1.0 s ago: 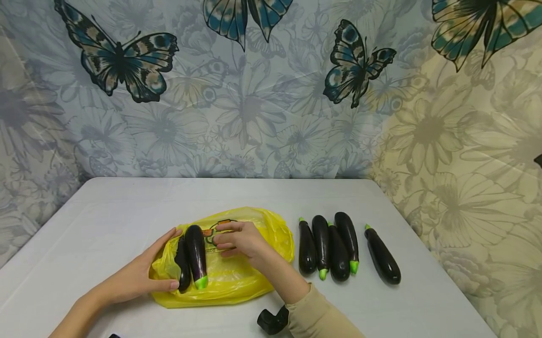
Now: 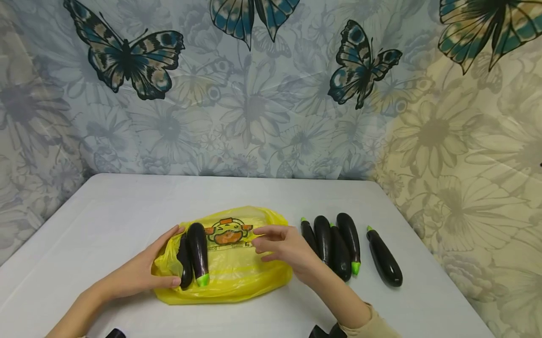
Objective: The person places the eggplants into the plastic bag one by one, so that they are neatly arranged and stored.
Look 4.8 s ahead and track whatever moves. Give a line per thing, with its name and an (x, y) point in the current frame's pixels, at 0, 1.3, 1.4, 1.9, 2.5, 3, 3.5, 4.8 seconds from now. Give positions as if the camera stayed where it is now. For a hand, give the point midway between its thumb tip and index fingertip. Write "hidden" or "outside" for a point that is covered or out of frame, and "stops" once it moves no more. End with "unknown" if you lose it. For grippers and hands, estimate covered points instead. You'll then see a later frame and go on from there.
right hand: (259, 239) (394, 222) (396, 224) (399, 229) (393, 233) (391, 233) (391, 233) (386, 239)

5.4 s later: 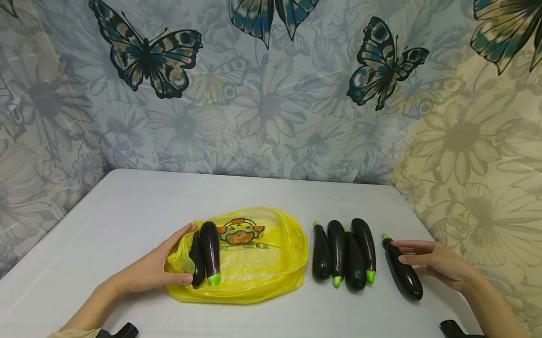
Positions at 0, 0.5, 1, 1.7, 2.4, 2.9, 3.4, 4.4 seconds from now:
dark purple eggplant with green stem: (403, 269) (407, 267) (409, 265) (405, 259) (403, 256) (397, 256) (388, 258) (376, 260)
right hand: (405, 253) (412, 249) (413, 248) (412, 242) (410, 237) (404, 238) (394, 239) (384, 242)

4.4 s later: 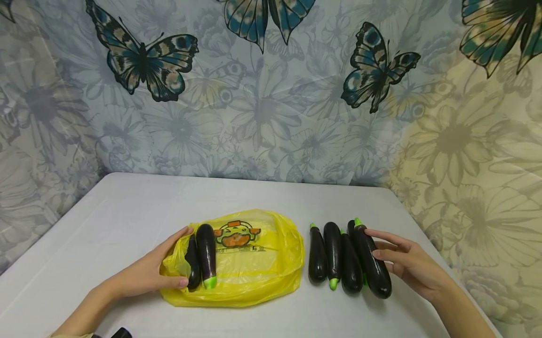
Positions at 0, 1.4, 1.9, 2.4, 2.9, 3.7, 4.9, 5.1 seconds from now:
dark purple eggplant with green stem: (372, 261) (328, 257) (314, 257) (296, 253) (255, 249) (229, 258) stops
right hand: (379, 242) (332, 239) (317, 238) (297, 234) (256, 230) (231, 244) (228, 247) (228, 248)

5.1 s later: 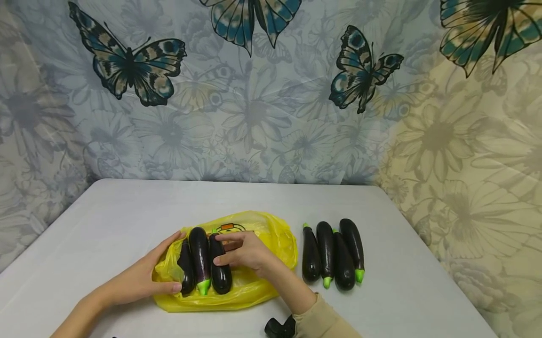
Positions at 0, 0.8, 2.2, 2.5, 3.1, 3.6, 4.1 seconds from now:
right hand: (221, 250) (220, 250) (228, 242) (232, 241) (252, 232) (265, 228) (281, 225)

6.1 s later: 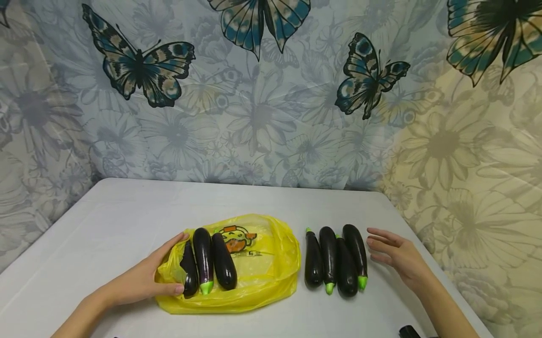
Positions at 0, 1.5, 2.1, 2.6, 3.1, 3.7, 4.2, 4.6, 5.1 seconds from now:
right hand: (375, 236) (368, 244) (366, 247) (365, 248) (364, 248) (365, 252) stops

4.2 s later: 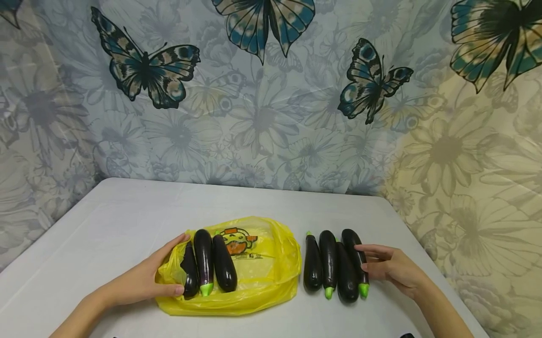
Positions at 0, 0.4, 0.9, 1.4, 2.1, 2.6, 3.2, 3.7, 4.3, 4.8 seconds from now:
right hand: (366, 258) (368, 258) (369, 257) (370, 255) (370, 255) (371, 256) (374, 254) (375, 252) (375, 250) (373, 248)

